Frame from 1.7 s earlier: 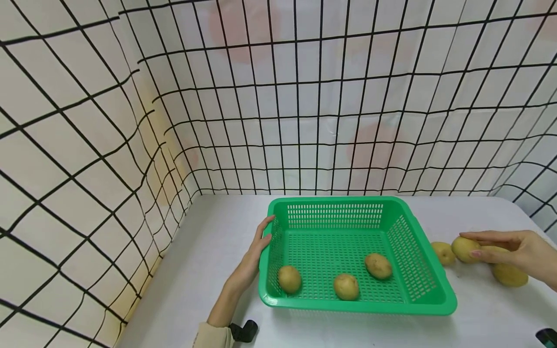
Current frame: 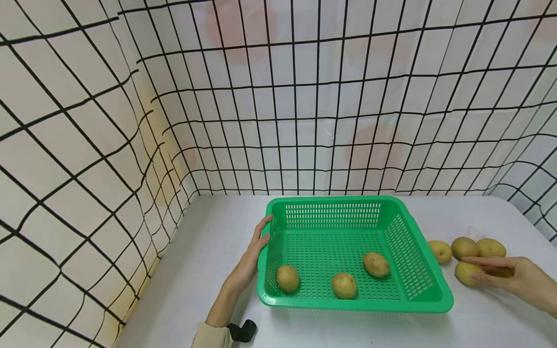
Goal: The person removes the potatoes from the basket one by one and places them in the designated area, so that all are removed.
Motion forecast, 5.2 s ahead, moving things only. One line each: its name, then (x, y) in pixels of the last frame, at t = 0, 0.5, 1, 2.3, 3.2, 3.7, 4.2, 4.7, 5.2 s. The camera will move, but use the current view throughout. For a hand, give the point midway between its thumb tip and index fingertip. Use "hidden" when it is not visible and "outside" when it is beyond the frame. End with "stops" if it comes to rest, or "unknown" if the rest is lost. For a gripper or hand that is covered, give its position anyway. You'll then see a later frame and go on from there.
right hand: (471, 267) (473, 267) (473, 251) (402, 202) (353, 215) (352, 237) (364, 252) (369, 256) (371, 258)

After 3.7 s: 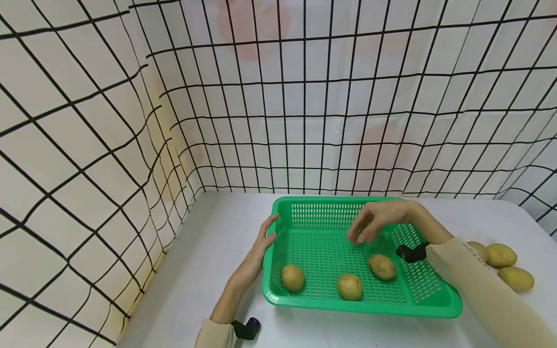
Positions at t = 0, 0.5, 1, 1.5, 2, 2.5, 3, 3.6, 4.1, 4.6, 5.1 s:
brownish oval potato: (382, 267) (382, 267) (382, 267) (382, 268) (377, 262) (377, 263) (372, 257) (363, 244) (362, 233) (367, 216) (393, 203)
right hand: (359, 239) (370, 254) (375, 258) (377, 260) (373, 257) (373, 258) (368, 252) (362, 239) (361, 228) (369, 208) (400, 195)

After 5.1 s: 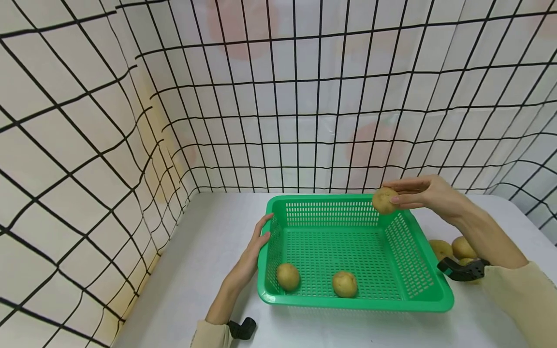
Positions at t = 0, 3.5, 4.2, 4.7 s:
brownish oval potato: (386, 200) (527, 258) stops
right hand: (392, 192) (546, 251) unknown

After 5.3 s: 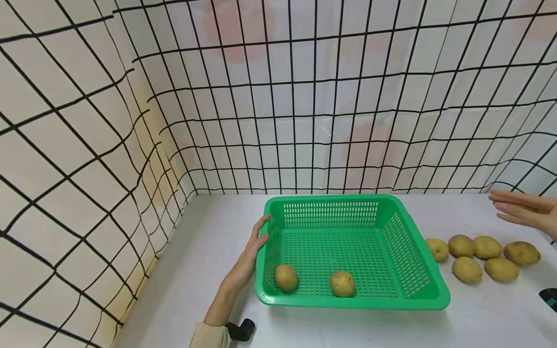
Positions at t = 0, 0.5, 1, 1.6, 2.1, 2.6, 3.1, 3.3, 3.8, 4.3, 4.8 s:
right hand: (501, 194) (447, 182) (390, 174) (330, 195) (304, 220) (293, 236) (290, 252) (290, 254) (299, 259) (319, 261) (331, 270)

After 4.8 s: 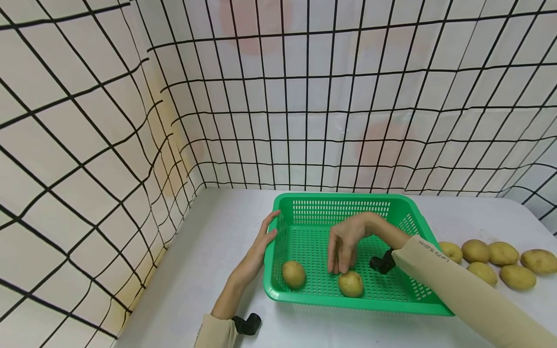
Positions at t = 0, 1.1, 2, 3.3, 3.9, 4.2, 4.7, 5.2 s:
mottled yellow potato: (351, 284) (351, 285) (348, 283) (336, 251) (345, 225) (352, 214) (380, 202) (423, 207)
right hand: (340, 270) (349, 280) (346, 274) (338, 243) (350, 220) (360, 210) (390, 198) (435, 202)

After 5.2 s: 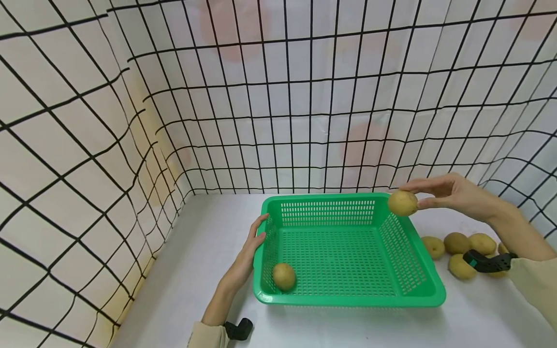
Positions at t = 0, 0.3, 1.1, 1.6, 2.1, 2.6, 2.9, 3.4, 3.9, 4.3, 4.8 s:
mottled yellow potato: (403, 203) (425, 210) (472, 254) (491, 279) (492, 289) (490, 288) (491, 288) stops
right hand: (414, 197) (436, 205) (481, 245) (499, 271) (500, 282) (498, 281) (499, 280) (496, 265) (458, 234) (423, 212) (380, 201)

